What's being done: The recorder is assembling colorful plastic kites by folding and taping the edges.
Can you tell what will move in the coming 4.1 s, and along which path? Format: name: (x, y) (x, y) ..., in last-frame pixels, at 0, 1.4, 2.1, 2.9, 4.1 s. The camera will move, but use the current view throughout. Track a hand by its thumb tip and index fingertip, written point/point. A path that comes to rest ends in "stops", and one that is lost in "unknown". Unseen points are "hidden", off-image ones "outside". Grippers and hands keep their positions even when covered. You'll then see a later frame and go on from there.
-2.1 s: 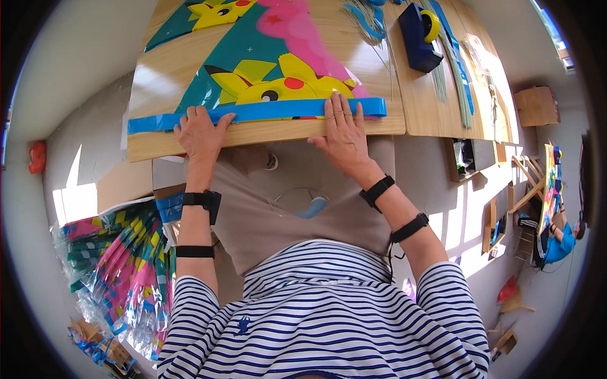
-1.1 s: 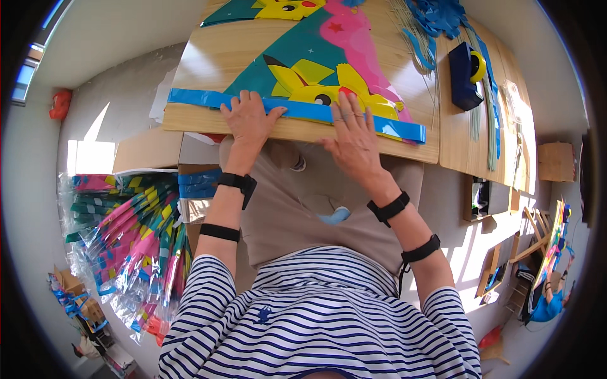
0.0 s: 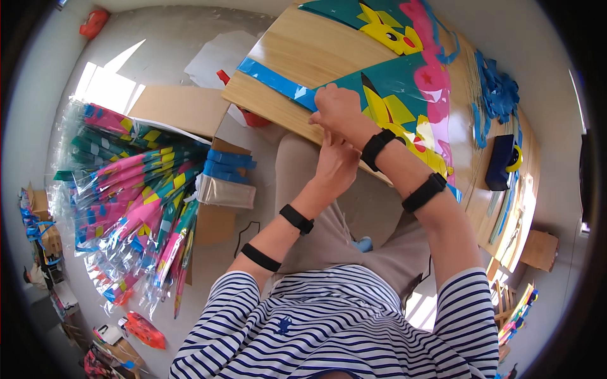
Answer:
blue plastic tail ribbon: (318, 102) (373, 113) (379, 128) (377, 133) (395, 146)
left hand: (351, 155)/(363, 136) (349, 153)/(355, 141) (345, 154)/(349, 146) (353, 151)/(358, 139) (353, 150)/(357, 139)
right hand: (317, 117)/(325, 107) (377, 117)/(373, 121) (394, 142)/(394, 145) (391, 148)/(393, 152) (424, 162)/(432, 158)

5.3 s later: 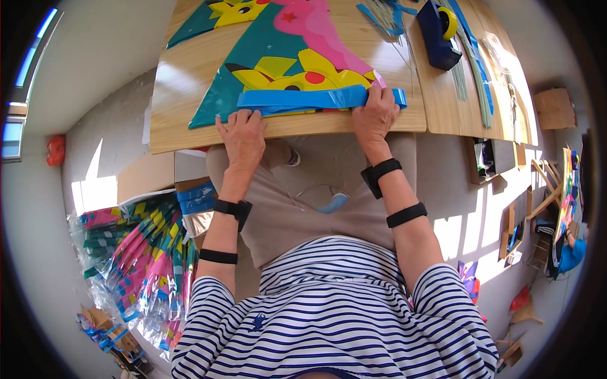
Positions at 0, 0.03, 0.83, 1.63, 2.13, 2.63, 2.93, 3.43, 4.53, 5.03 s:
left hand: (262, 125)/(259, 115) (262, 125)/(259, 115) (262, 126)/(259, 114) (262, 125)/(258, 116) (258, 110)/(252, 112) (268, 109)/(271, 100) (269, 117)/(272, 108) (265, 114)/(267, 109) (262, 92)/(264, 87) (306, 118)/(301, 89)
right hand: (366, 102)/(369, 91) (366, 103)/(369, 91) (371, 98)/(364, 84) (372, 109)/(368, 96) (374, 112)/(367, 96) (374, 111)/(366, 97) (372, 110)/(368, 99) (371, 107)/(368, 98) (367, 88)/(366, 81) (368, 86)/(371, 83)

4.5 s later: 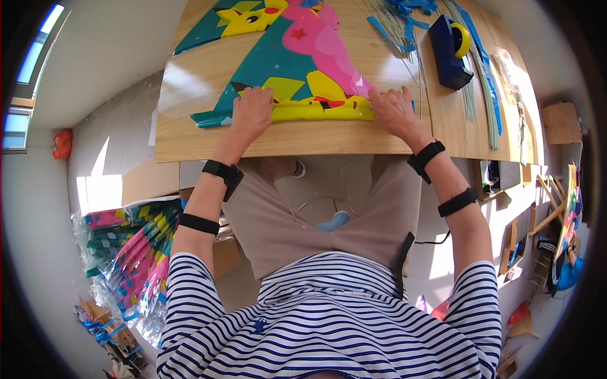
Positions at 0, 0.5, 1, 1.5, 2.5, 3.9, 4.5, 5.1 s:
thin pale kite rod: hidden hidden hidden hidden hidden hidden (484, 82) (471, 101)
left hand: (268, 106)/(271, 102) (311, 136)/(308, 106) (310, 137)/(306, 106) (315, 137)/(308, 106) (243, 134)/(233, 109) (305, 142)/(305, 111) stops
right hand: (375, 106)/(374, 99) (375, 103)/(379, 100) (399, 102)/(404, 101) (362, 121)/(370, 94) (326, 142)/(334, 105) (475, 121)/(480, 123) (491, 142)/(491, 141) (476, 159)/(477, 165)

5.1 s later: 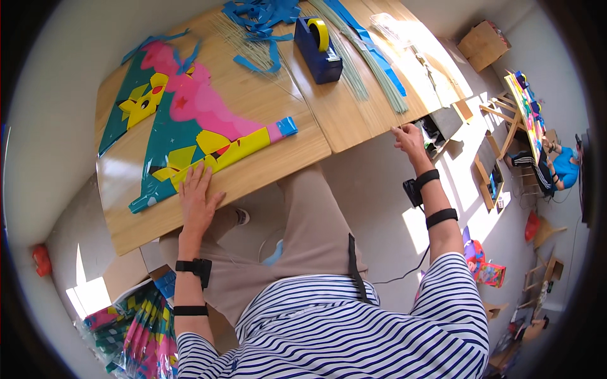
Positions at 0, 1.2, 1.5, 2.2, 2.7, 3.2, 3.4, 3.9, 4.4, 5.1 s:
thin pale kite rod: (365, 81) (197, 159) (202, 158) (208, 161) (212, 162) stops
left hand: (220, 195)/(209, 169) (233, 187)/(209, 168) (234, 188)/(210, 170) (235, 188)/(211, 170) (230, 189)/(208, 170) (229, 190)/(207, 171) (225, 190)/(205, 170) (221, 191)/(199, 172) stops
right hand: (394, 130)/(399, 135) (276, 130)/(271, 128) (263, 130)/(258, 130) (251, 139)/(247, 138) (247, 141)/(243, 141) (253, 152)/(248, 145) (251, 158)/(245, 144) (250, 159)/(246, 143) (332, 56)/(343, 52) (339, 58)/(339, 61)

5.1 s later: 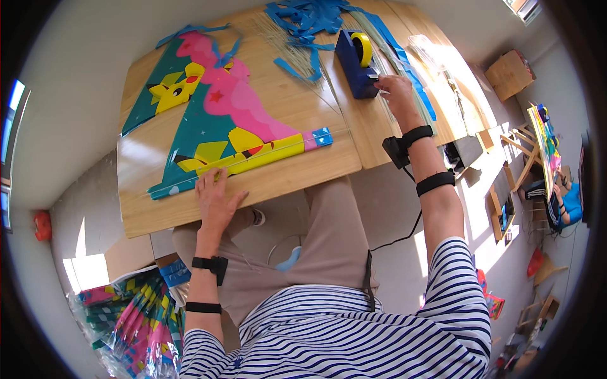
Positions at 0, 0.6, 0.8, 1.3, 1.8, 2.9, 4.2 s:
right hand: (379, 76)/(378, 79) (386, 97)/(382, 91) (386, 103)/(383, 103) (380, 92)/(379, 94) (380, 93)/(377, 90) (248, 157)/(251, 159) (257, 158)/(261, 148)

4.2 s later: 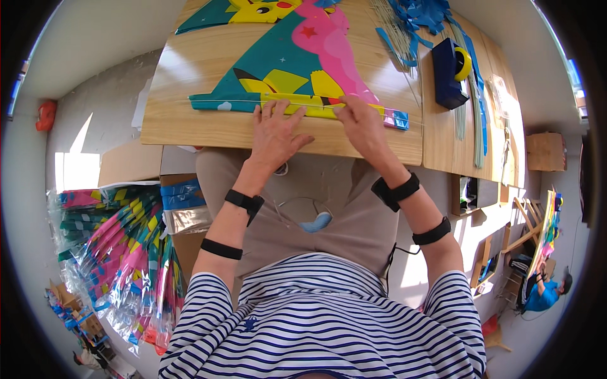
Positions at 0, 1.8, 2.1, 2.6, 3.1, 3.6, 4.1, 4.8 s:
teal and pink Pikachu kite: (300, 71) (299, 81) (296, 81) (308, 88) (319, 97) stops
thin pale kite rod: (303, 106) (300, 120) stops
left hand: (307, 137)/(304, 108) (235, 85)/(234, 78) (227, 92)/(228, 85) (226, 91)/(224, 90) (227, 93)/(229, 95) (259, 96)/(265, 89) (278, 102)/(279, 101) (280, 105)/(282, 104)
right hand: (334, 110)/(339, 101) (307, 164)/(311, 120) (307, 165)/(311, 120) (308, 164)/(311, 121) (308, 162)/(310, 121) stops

